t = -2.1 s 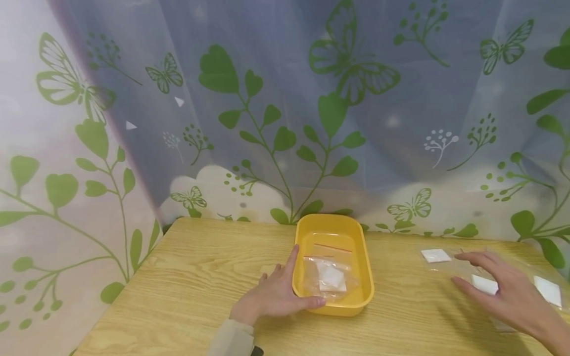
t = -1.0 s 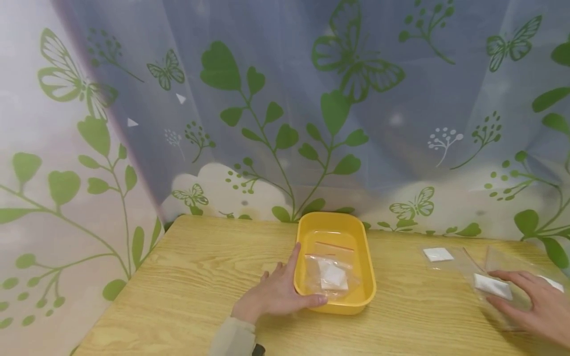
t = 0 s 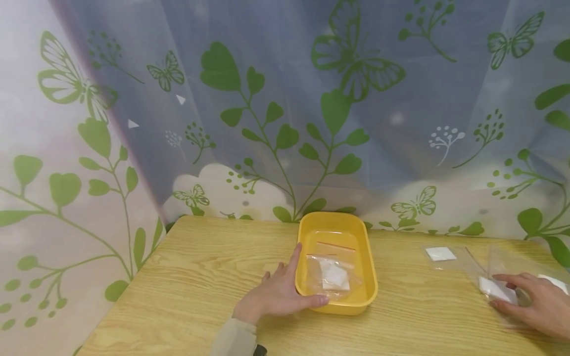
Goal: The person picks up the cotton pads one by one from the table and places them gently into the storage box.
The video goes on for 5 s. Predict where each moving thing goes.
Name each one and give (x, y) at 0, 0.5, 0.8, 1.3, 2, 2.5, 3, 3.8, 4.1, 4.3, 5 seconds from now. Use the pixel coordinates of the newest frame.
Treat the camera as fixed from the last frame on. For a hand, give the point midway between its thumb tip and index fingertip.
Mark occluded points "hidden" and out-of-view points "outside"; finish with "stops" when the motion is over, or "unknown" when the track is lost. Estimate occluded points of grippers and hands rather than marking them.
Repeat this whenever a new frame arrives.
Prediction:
clear zip bag with cotton pad: (501, 294) (501, 297) (497, 298) (489, 293) (474, 289) (458, 285) (444, 277) (425, 266) (418, 260) (414, 256) (393, 250)
right hand: (481, 283) (482, 289) (479, 291) (470, 286) (454, 281) (442, 275) (430, 269) (414, 258) (408, 253) (403, 251) (385, 245)

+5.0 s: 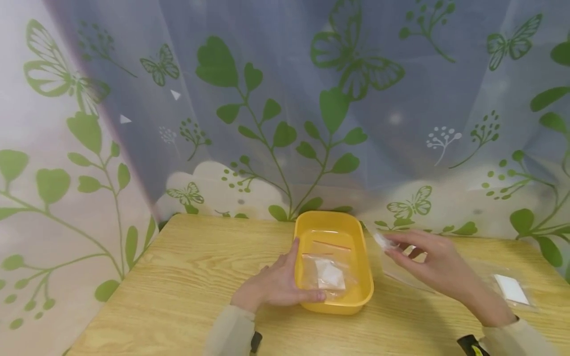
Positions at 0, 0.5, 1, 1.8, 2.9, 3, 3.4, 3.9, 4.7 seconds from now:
clear zip bag with cotton pad: (390, 250) (370, 246) (354, 242) (336, 242) (334, 260) stops
right hand: (382, 245) (363, 240) (349, 236) (330, 236) (347, 242) (351, 243) (363, 248) (375, 252) (408, 258)

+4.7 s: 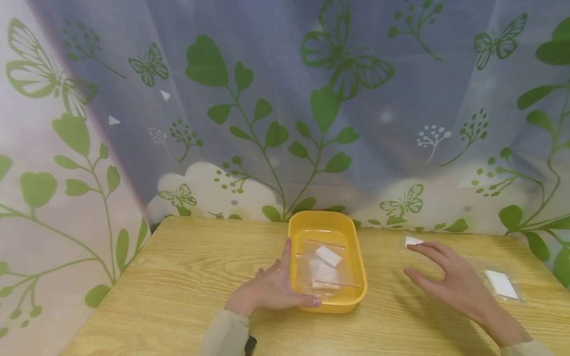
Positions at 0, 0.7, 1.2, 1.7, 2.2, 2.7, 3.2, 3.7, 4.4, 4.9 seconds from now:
clear zip bag with cotton pad: (490, 279) (490, 279) (490, 279) (490, 279) (490, 279) (490, 279) (482, 277) (480, 279) (472, 279) (463, 277)
right hand: (400, 256) (427, 262) (448, 264) (465, 267) (479, 264) (481, 270) (484, 275) (482, 281) (474, 288) (465, 284)

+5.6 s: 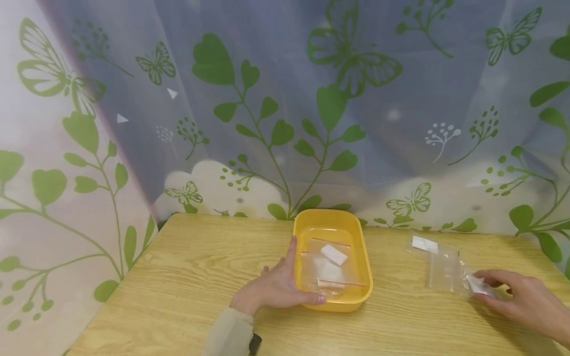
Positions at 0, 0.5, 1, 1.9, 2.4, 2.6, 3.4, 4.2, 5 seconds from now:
clear zip bag with cotton pad: (458, 274) (450, 273) (440, 265) (423, 253) (408, 248) (403, 246) (375, 233) (354, 228) (336, 232)
right hand: (462, 282) (455, 280) (449, 272) (431, 264) (416, 259) (410, 256) (383, 242) (361, 236) (345, 238)

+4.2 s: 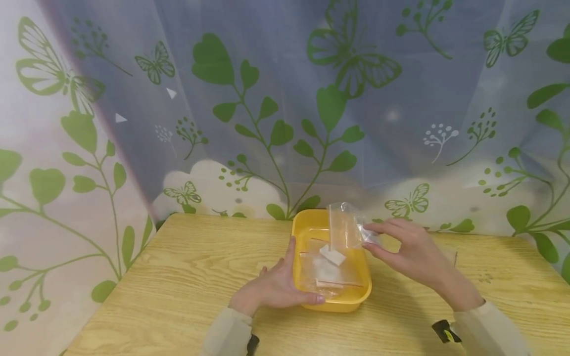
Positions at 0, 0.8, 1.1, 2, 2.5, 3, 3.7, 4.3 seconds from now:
clear zip bag with cotton pad: (353, 228) (335, 232) (331, 234) (331, 259) stops
right hand: (359, 236) (344, 238) (341, 239) (341, 242) (354, 244) (373, 247) (396, 250) (409, 248)

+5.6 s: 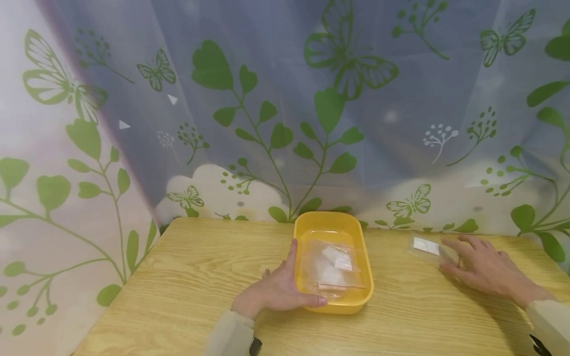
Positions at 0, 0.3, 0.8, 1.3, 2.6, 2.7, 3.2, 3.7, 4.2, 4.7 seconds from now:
clear zip bag with cotton pad: (430, 250) (430, 251) (428, 257) (426, 259) (423, 261) (422, 261) (409, 257) (393, 257) (376, 251) (364, 247)
right hand: (431, 250) (431, 255) (425, 253) (419, 255) (416, 253) (413, 253) (403, 251) (388, 249) (374, 245) (363, 241)

